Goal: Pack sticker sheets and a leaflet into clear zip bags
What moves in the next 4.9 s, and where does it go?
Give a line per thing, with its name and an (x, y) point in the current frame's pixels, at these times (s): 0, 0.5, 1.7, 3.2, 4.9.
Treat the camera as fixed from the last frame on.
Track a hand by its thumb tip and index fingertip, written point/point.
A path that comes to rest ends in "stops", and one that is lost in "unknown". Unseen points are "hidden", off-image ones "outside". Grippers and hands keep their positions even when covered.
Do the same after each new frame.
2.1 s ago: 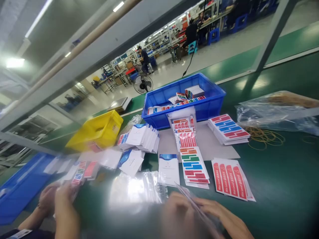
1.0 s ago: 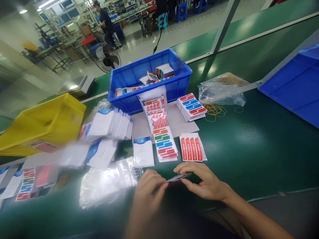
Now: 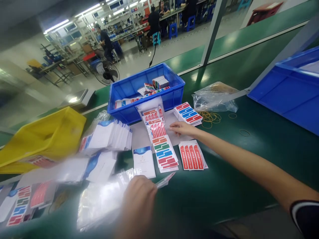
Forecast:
filled clear zip bag: (163, 181) (146, 129) (155, 136) stops
clear zip bag of red stickers: (158, 129) (154, 115) hidden hidden hidden
white and blue leaflet: (144, 162) (144, 162) (144, 162) (153, 195) (166, 203)
multicolour sticker sheet: (164, 153) (164, 153) (164, 153) (161, 161) (196, 199)
left hand: (152, 189)/(158, 191) (141, 127)/(143, 127) (137, 189)/(139, 177) (144, 197)/(144, 185) (164, 203)/(162, 194)
right hand: (169, 129)/(168, 129) (160, 117)/(159, 119) (153, 144)/(150, 128) (173, 169)/(160, 159) (206, 167)/(192, 160)

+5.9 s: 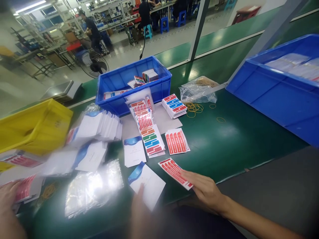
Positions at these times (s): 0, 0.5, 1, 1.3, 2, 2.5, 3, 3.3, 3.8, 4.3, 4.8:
white and blue leaflet: (147, 185) (158, 169) hidden hidden hidden hidden hidden hidden hidden hidden hidden
red sticker sheet: (175, 173) (148, 181) (156, 175) (156, 175) (158, 170) (159, 172) (158, 169) (155, 175) (157, 179) (157, 184) (159, 180)
clear zip bag: hidden hidden hidden hidden (94, 181) (95, 182) (95, 183) (133, 172) (148, 164) (143, 169) (143, 179)
left hand: (142, 189)/(141, 176) (138, 186)/(141, 174) (137, 179)/(145, 180) (128, 178)/(126, 177) (111, 183)/(110, 184) (116, 181)/(108, 180) (115, 183)/(117, 184) (141, 178)/(141, 184) (157, 178)/(160, 180) (149, 181)/(152, 188) (147, 182)/(149, 192)
right hand: (193, 184)/(183, 176) (172, 200)/(162, 185) (158, 178)/(154, 168) (160, 173)/(159, 176) (162, 170)/(159, 171) (162, 173)/(158, 172) (163, 165)/(161, 155) (159, 173)/(155, 166) (159, 176)/(163, 185) (160, 180)/(164, 189) (163, 176)/(166, 184)

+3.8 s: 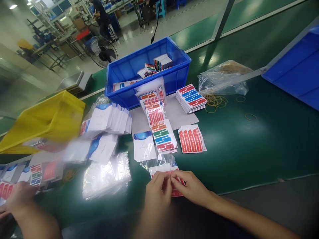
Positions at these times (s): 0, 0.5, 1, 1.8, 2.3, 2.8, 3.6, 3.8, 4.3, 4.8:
red sticker sheet: (168, 180) (169, 185) (171, 181) (198, 183) (201, 182) (197, 180) (193, 178) (187, 177) (182, 172) (181, 171)
clear zip bag: (159, 163) (154, 167) (153, 178) (159, 178) (161, 180) (160, 178) (160, 175) stops
left hand: (168, 180)/(172, 182) (160, 181)/(163, 189) (158, 182)/(160, 193) (174, 174)/(178, 181) (179, 175)/(182, 181) (178, 175)/(180, 179) (176, 175)/(179, 174) (174, 173)/(176, 173) (172, 173)/(174, 173) (169, 173)/(172, 174)
right hand: (171, 178)/(175, 187) (172, 181)/(176, 191) (175, 178)/(179, 186) (205, 181)/(196, 173) (207, 178)/(196, 176) (203, 178)/(195, 176) (199, 175)/(191, 176) (195, 175)/(187, 170) (194, 193)/(184, 179) (195, 187)/(190, 168)

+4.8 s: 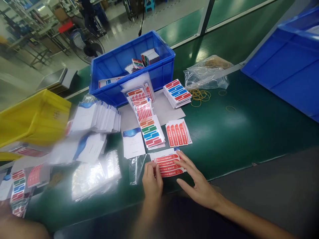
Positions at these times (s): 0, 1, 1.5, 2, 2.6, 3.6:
red sticker sheet: (167, 164) (156, 165) (152, 166) (137, 176) (152, 168) (150, 169)
clear zip bag: (147, 168) (142, 170) (146, 168) (137, 176) (152, 168) (150, 169)
left hand: (157, 167)/(159, 168) (145, 169)/(148, 172) (145, 171)/(149, 173) (130, 172)/(136, 179) (145, 172)/(145, 168) (143, 168)/(142, 163)
right hand: (179, 177)/(175, 160) (166, 163)/(163, 146) (161, 168)/(155, 150) (158, 181)/(151, 158) (163, 164)/(158, 166) (151, 161)/(149, 166)

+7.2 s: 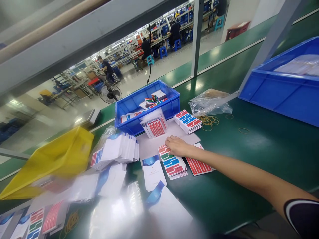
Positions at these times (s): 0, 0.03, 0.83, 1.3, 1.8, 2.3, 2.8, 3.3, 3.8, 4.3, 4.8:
white and blue leaflet: hidden hidden (197, 210) (197, 205) (199, 207) (203, 206) (206, 207) (207, 207) (195, 191) hidden hidden
multicolour sticker sheet: (171, 161) (172, 161) (184, 213) (187, 214) (189, 215) (193, 215) (196, 216) (198, 216) (185, 212) hidden hidden
red sticker sheet: (199, 163) (199, 163) (199, 163) (199, 163) (199, 163) (199, 163) (199, 163) (198, 159) (186, 196) (179, 200) (182, 203)
right hand: (170, 153)/(168, 146) (170, 153)/(168, 146) (177, 183)/(176, 179) (204, 173)/(194, 166) (204, 172)/(196, 168) (205, 174)/(195, 169) (207, 175)/(197, 170) (206, 172)/(197, 171) (213, 233)/(200, 233) (187, 201)/(178, 182) (187, 205)/(186, 206)

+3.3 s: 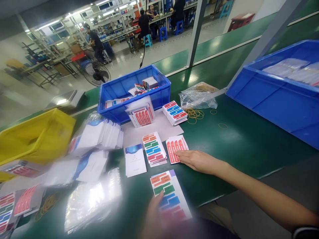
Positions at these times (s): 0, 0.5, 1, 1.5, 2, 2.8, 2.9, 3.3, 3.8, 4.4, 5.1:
white and blue leaflet: (178, 190) (169, 177) hidden hidden hidden hidden hidden hidden hidden hidden hidden
multicolour sticker sheet: (169, 197) (157, 195) hidden hidden hidden hidden hidden hidden hidden hidden hidden
red sticker sheet: (177, 149) (160, 182) (152, 186) (153, 187) (155, 187) (160, 191) (161, 189) (158, 188) (158, 183) (173, 177) (186, 186)
clear zip bag: hidden hidden (91, 198) (93, 195) (92, 195) (149, 173) (152, 171) (151, 173) (153, 190) (116, 189) (150, 181)
left hand: (164, 190)/(166, 190) (161, 189)/(163, 187) (153, 193)/(160, 183) (118, 189)/(113, 189) (113, 196)/(116, 197) (160, 190)/(158, 198) (161, 190)/(159, 198) (158, 189)/(162, 192) (156, 196)/(158, 204) (118, 194)/(119, 202) (161, 183)/(165, 189)
right hand: (182, 161)/(175, 160) (178, 212)/(167, 212) (161, 185)/(156, 169) (161, 189)/(160, 189) (162, 187)/(159, 189) (160, 186)/(160, 195) (161, 185)/(164, 194) (160, 185)/(163, 194) (161, 184)/(163, 192) (179, 178)/(180, 156) (188, 185)/(181, 185)

